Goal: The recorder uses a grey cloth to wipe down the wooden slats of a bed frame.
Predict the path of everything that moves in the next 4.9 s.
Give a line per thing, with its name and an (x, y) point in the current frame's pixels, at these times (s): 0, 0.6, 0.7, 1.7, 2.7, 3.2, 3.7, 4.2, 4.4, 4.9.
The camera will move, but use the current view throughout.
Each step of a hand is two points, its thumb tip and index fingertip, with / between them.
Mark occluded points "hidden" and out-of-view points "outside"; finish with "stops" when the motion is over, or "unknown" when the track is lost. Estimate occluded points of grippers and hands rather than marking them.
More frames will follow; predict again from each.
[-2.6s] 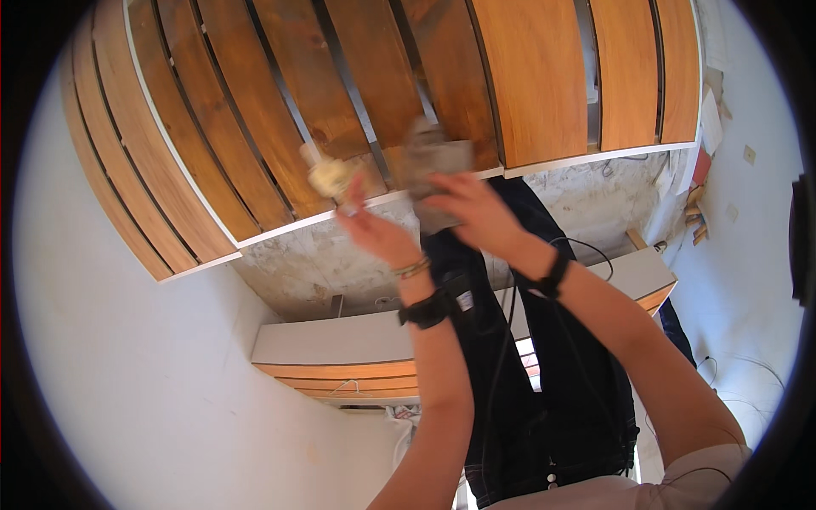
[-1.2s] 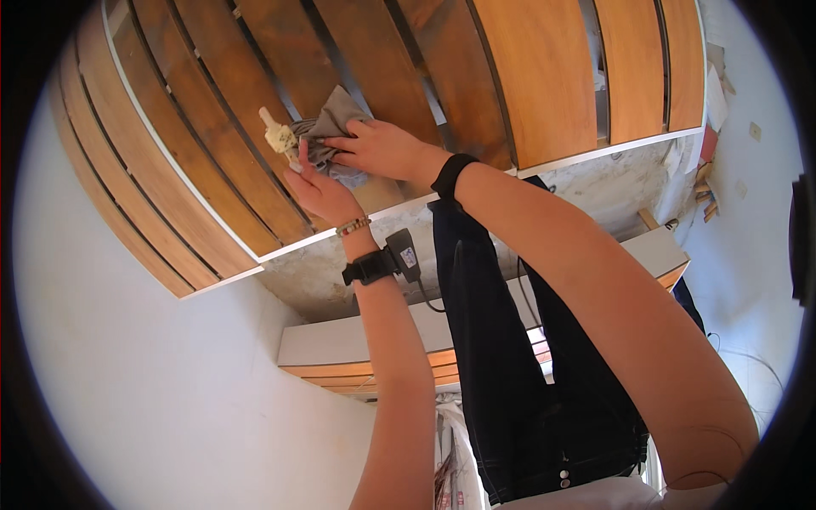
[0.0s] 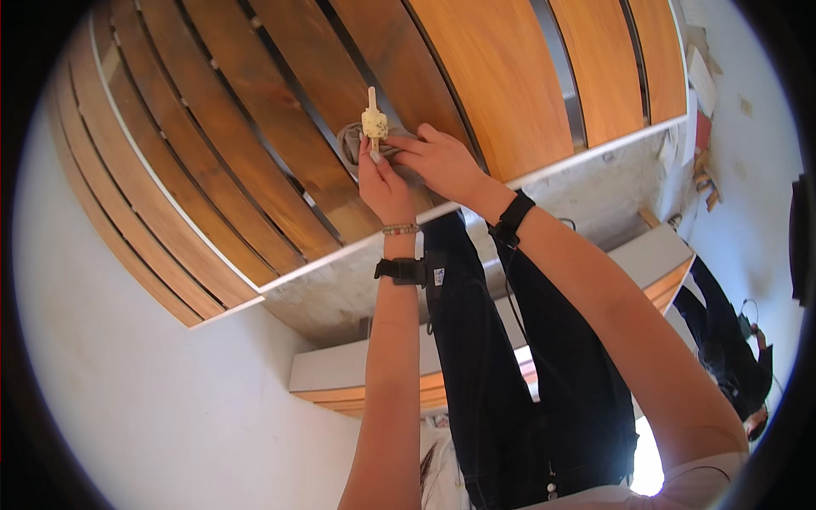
grey cloth: (363, 147) (432, 141) (440, 146) (327, 104) (484, 46) (498, 164) (525, 91) (556, 148) (558, 154) (587, 114)
partly eaten ice cream on a stick: (374, 122) (437, 103) (446, 110) (325, 117) (515, 90) (510, 153) (517, 75) (547, 150) (566, 150) (555, 127)
left hand: (377, 156)/(372, 139) (424, 135)/(427, 122) (433, 142)/(435, 129) (316, 157)/(330, 153) (521, 130)/(508, 109) (525, 186)/(511, 171) (543, 102)/(536, 97) (565, 168)/(556, 158) (579, 171)/(565, 164) (586, 139)/(565, 134)
right hand: (420, 164)/(398, 159) (474, 169)/(452, 156) (479, 176)/(459, 162) (350, 146)/(337, 143) (535, 99)/(509, 86) (549, 179)/(534, 176) (567, 97)/(554, 91) (596, 157)/(579, 156) (596, 155)/(582, 156) (615, 110)/(601, 111)

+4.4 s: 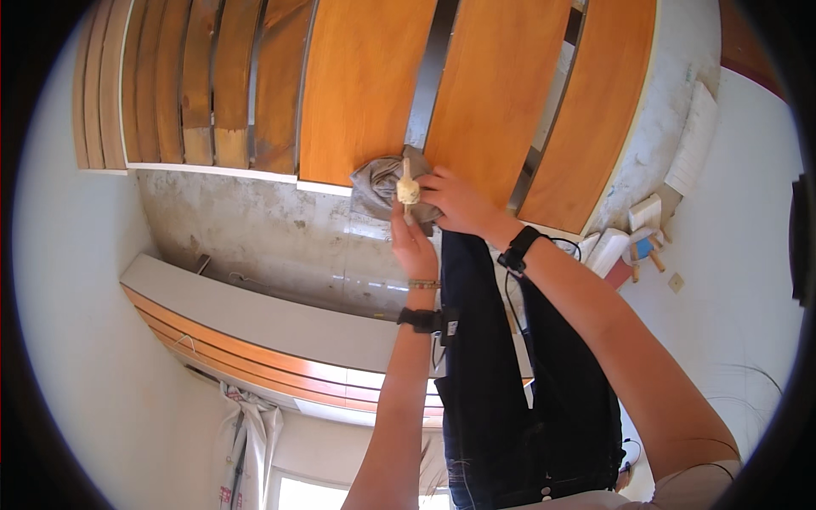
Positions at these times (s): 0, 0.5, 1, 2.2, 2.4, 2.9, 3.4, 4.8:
grey cloth: (393, 187) (445, 165) (573, 117) outside outside hidden hidden hidden
partly eaten ice cream on a stick: (407, 190) (403, 161) (568, 105) outside outside hidden hidden hidden
left hand: (407, 216)/(399, 203) (427, 188)/(413, 174) (579, 134)/(571, 126) outside outside outside unknown
right hand: (437, 212)/(416, 203) (486, 181)/(466, 172) (605, 134)/(596, 125) outside outside unknown

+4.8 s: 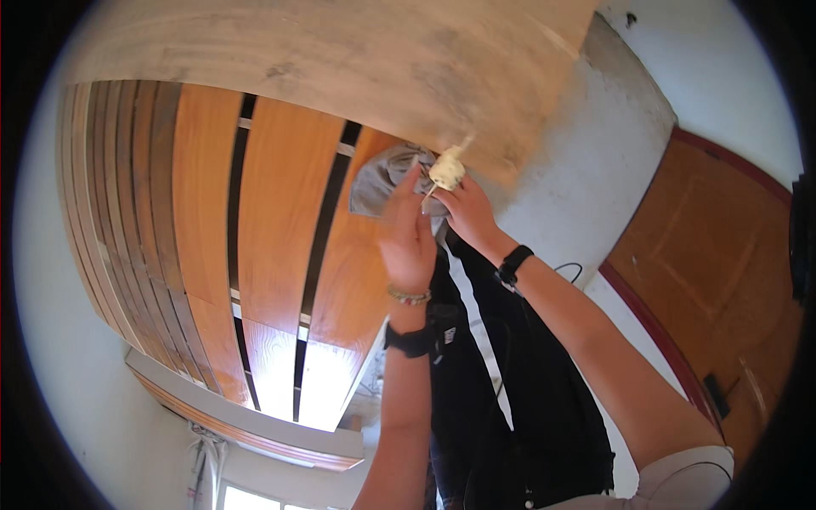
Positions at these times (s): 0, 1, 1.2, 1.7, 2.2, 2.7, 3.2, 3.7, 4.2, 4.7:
grey cloth: (393, 181) (409, 183) (409, 183) (408, 182) (416, 179) (406, 183) stops
partly eaten ice cream on a stick: (446, 171) (465, 327) (339, 393) (344, 312) (482, 484) outside outside outside (404, 171) (354, 147)
left hand: (421, 207)/(423, 186) (424, 371)/(409, 371) (336, 394)/(345, 400) (393, 305)/(406, 351) (481, 422)/(457, 417) (531, 501)/(499, 468) (543, 494)/(505, 464) (541, 474)/(515, 432) (397, 187)/(398, 213) (363, 176)/(376, 175)
right hand: (451, 204)/(435, 192) (460, 205)/(440, 192) (460, 204)/(440, 190) (459, 203)/(443, 193) (465, 202)/(450, 192) (458, 208)/(440, 193) (460, 206)/(443, 193) (456, 207)/(437, 193) (449, 205)/(441, 188) (431, 196)/(402, 165)

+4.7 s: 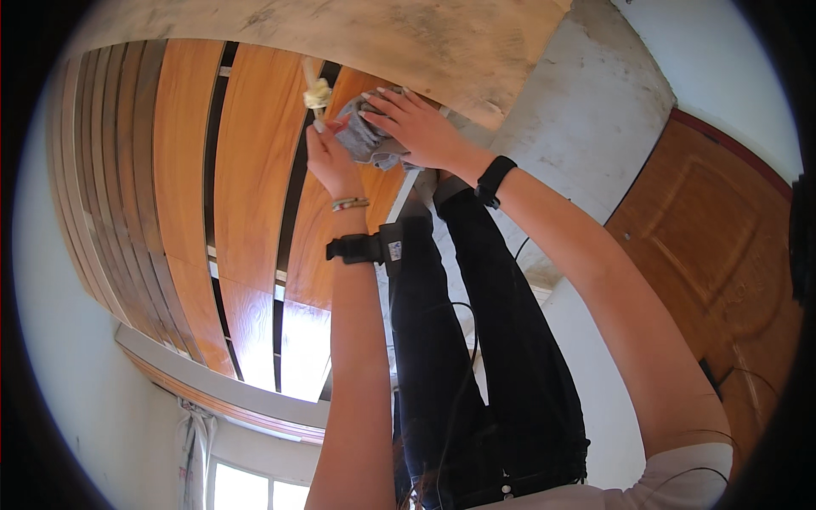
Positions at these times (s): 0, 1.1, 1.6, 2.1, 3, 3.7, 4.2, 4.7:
grey cloth: (374, 131) (400, 128) (371, 111) (381, 118) (342, 256) (374, 114) (358, 238) (342, 184)
partly eaten ice cream on a stick: (318, 94) (368, 133) (350, 134) (379, 94) (303, 239) (313, 165) (316, 236) (345, 166)
left hand: (325, 122)/(339, 123) (364, 161)/(374, 153) (352, 166)/(355, 154) (369, 126)/(378, 115) (298, 267)/(299, 251) (310, 198)/(318, 179) (324, 258)/(331, 253) (337, 200)/(341, 182)
right hand: (399, 147)/(368, 113) (423, 151)/(411, 121) (378, 120)/(366, 94) (404, 135)/(396, 105) (335, 291)/(321, 284) (395, 145)/(367, 119) (351, 264)/(331, 249) (352, 214)/(336, 202)

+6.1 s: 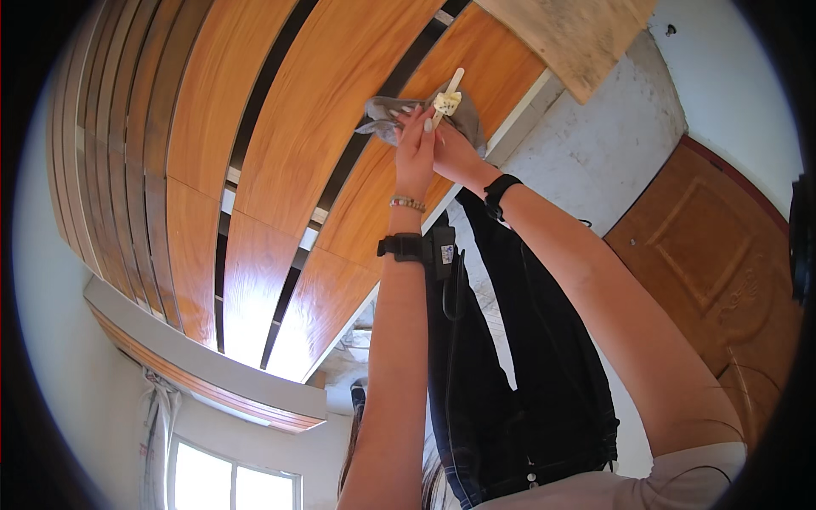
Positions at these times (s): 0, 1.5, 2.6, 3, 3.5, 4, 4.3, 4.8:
grey cloth: (427, 121) (426, 126) (436, 178) (387, 185) (440, 126) (432, 133) (474, 120) (454, 123)
partly eaten ice cream on a stick: (446, 102) (439, 110) (454, 172) (405, 159) (368, 142) (357, 128) (353, 139) (339, 148)
left hand: (429, 126)/(435, 109) (424, 134)/(437, 126) (444, 199)/(442, 182) (398, 189)/(403, 170) (367, 168)/(384, 185) (355, 156)/(379, 156) (360, 166)/(368, 129) (348, 176)/(356, 140)
right hand: (416, 137)/(404, 120) (412, 148)/(402, 127) (435, 206)/(425, 195) (413, 200)/(399, 192) (467, 171)/(451, 141) (447, 153)/(448, 108) (501, 126)/(508, 89) (466, 152)/(452, 124)

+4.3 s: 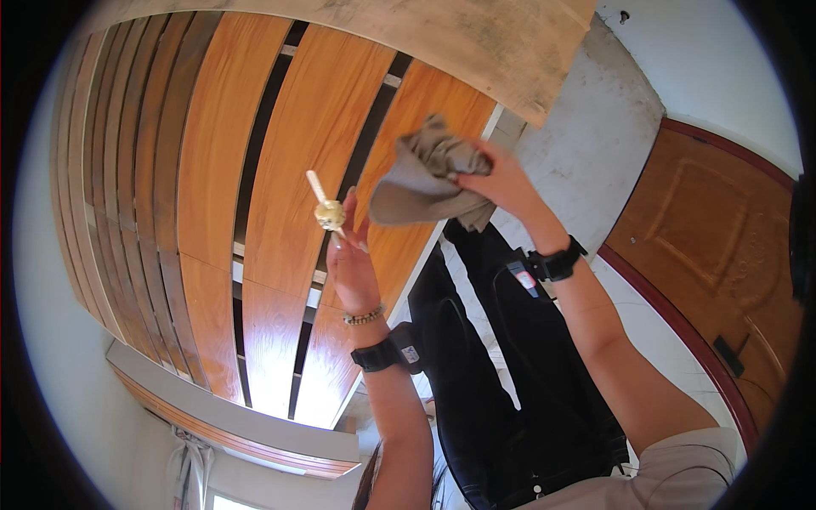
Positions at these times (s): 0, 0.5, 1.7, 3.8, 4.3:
grey cloth: (433, 175) (423, 177) (401, 99) (345, 91) (270, 189)
partly eaten ice cream on a stick: (330, 214) (321, 222) (391, 92) (314, 117) (228, 168)
left hand: (339, 237)/(343, 202) (332, 246)/(335, 212) (381, 123)/(384, 109) (308, 143)/(322, 141) (237, 196)/(248, 187)
right hand: (458, 176)/(459, 139) (439, 201)/(420, 178) (407, 129)/(389, 108) (361, 112)/(344, 85) (287, 208)/(266, 194)

